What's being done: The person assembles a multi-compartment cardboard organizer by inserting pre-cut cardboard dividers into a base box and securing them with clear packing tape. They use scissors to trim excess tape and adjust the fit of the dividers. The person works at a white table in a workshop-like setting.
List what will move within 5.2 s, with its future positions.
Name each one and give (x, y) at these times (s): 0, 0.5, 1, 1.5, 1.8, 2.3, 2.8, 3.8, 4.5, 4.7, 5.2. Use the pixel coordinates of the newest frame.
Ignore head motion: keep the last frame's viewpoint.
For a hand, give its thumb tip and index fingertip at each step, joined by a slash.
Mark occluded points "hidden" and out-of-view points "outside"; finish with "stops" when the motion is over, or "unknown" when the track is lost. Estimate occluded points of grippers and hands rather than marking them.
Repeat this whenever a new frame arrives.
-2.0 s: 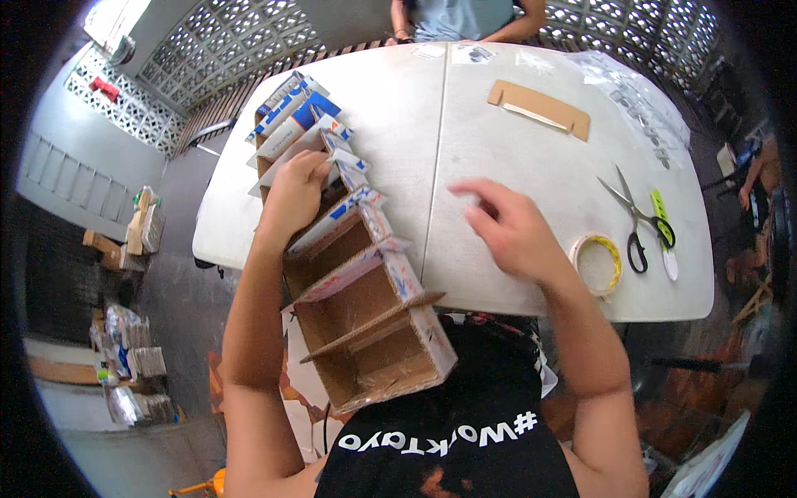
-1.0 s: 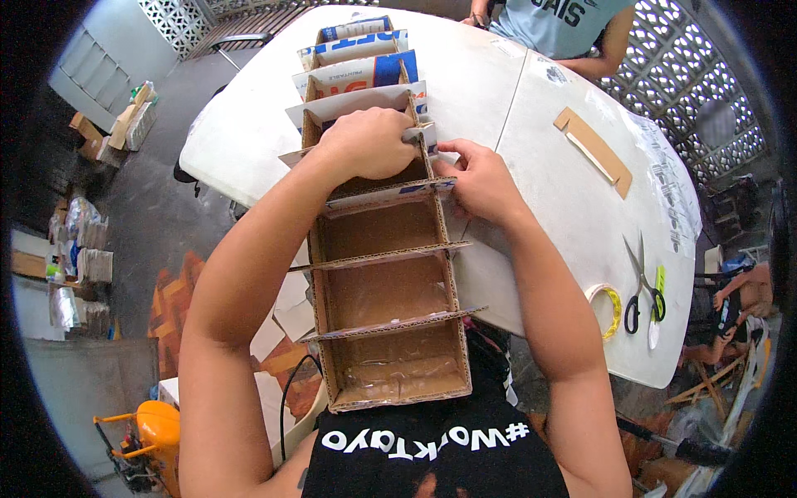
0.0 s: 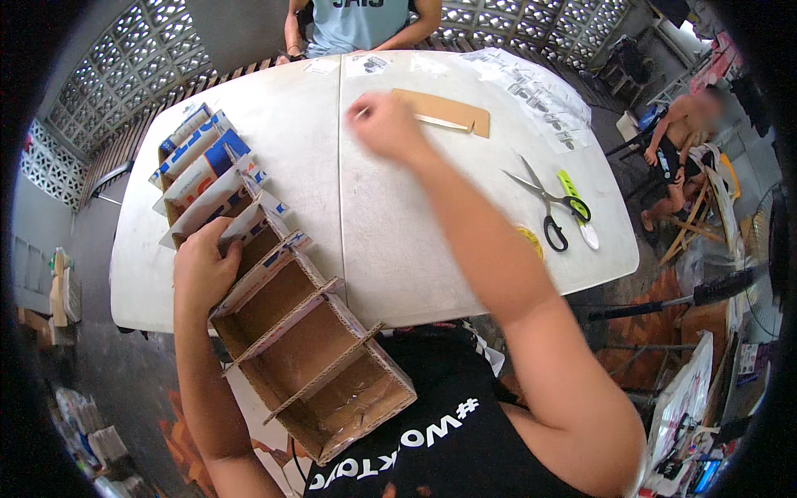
slotted cardboard divider, brown with a printed side: (445, 113) (441, 102) (416, 127) stops
left hand: (235, 243)/(232, 222) (222, 239)/(237, 199) (156, 236)/(160, 218) (181, 265)/(183, 255) (186, 267)/(187, 254) (183, 273)/(185, 262) stops
right hand: (351, 126)/(352, 125) (460, 111)/(470, 105) (426, 120)/(436, 102) (297, 393)/(252, 382) (317, 161)/(307, 153) (301, 192)/(295, 188) (320, 195)/(302, 183) (308, 182)/(291, 156) (315, 196)/(278, 171) (309, 180)/(298, 157) (304, 186)/(297, 183)

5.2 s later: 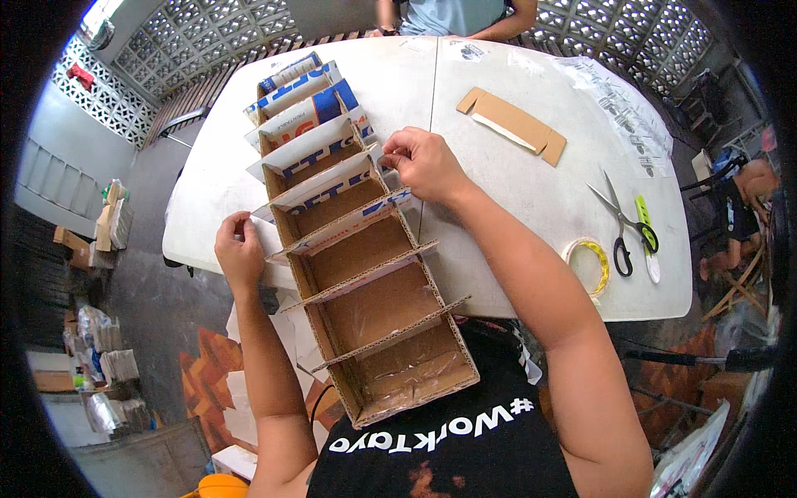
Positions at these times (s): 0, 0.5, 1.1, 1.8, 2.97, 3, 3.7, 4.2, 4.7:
left hand: (246, 221)/(246, 213) (262, 219)/(266, 211) (276, 221)/(274, 211) (268, 232)/(261, 213) (277, 240)/(265, 224) (278, 238)/(266, 222) (280, 232)/(269, 214) (279, 232)/(268, 215) (275, 231)/(262, 216)
right hand: (390, 156)/(383, 152) (393, 160)/(386, 155) (405, 145)/(405, 135) (552, 139)/(561, 134) (552, 135)/(572, 125) (553, 117)/(572, 103) unknown

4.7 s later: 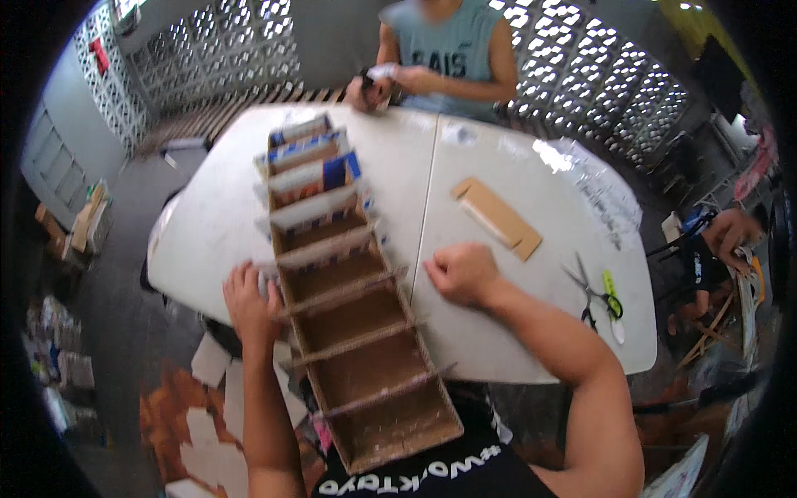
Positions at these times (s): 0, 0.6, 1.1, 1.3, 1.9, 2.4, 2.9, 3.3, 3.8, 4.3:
slotted cardboard divider, brown with a printed side: (497, 218) (497, 218) (497, 218) (497, 218) (492, 213) (494, 217) (495, 202) (465, 168) (479, 155) (444, 159)
scissors with black and green handles: (589, 293) (589, 293) (589, 293) (589, 293) (589, 293) (589, 293) (589, 293) (589, 293) (626, 281) (645, 310)
left hand: (267, 284)/(256, 267) (298, 229)/(303, 217) (359, 231)/(355, 222) (363, 224)/(357, 218) (352, 210)/(350, 209) (337, 232)/(338, 224) (434, 191)/(427, 191) (411, 173)/(417, 182) (391, 152)/(400, 161) (402, 151)/(387, 154)
right hand: (428, 264)/(444, 271) (426, 261)/(441, 268) (422, 264)/(435, 267) (435, 259)/(448, 259) (524, 246)/(536, 229) (527, 247)/(536, 230) (553, 218)/(557, 198) (606, 327)/(610, 304) (624, 291)/(630, 268) (619, 289)/(598, 249)

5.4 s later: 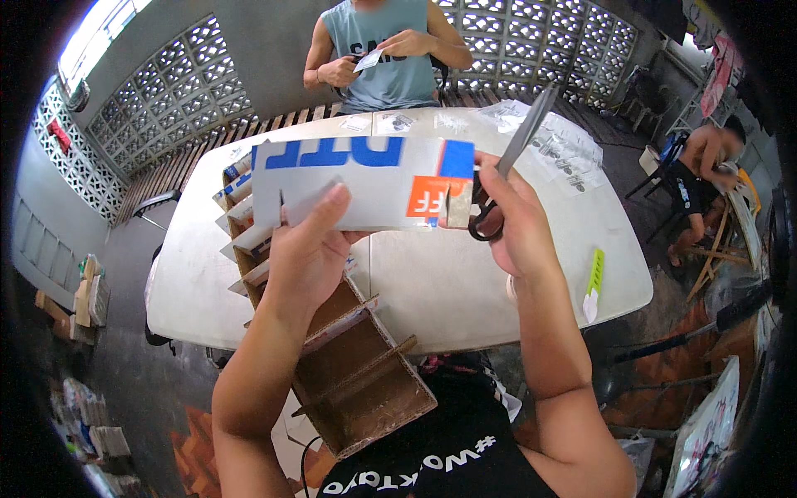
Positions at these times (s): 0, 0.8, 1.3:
slotted cardboard divider, brown with a printed side: (364, 184) (337, 177) (342, 189)
scissors with black and green handles: (504, 168) (437, 273) (429, 254)
left hand: (330, 186)/(345, 158) (307, 194)/(310, 169) (315, 205)/(323, 180)
right hand: (478, 175)/(466, 162) (424, 345)/(426, 282) (409, 325)/(417, 264)

